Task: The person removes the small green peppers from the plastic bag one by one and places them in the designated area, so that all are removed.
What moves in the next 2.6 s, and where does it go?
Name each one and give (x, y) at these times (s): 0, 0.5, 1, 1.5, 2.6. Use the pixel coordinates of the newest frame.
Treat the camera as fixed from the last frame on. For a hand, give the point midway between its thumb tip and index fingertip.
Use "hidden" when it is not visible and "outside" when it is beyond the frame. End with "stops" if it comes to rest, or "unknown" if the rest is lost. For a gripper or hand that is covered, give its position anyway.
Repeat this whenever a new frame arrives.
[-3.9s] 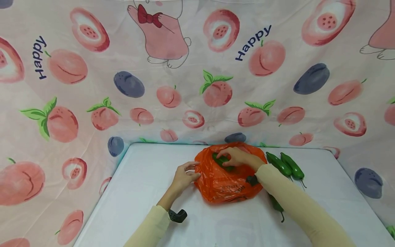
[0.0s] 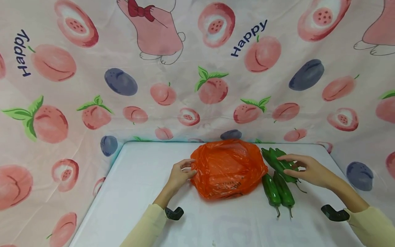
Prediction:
small green pepper: (283, 168) (294, 178) (298, 187) (298, 190) (297, 190)
right hand: (281, 166) (291, 174) (295, 182) (295, 186) (293, 187)

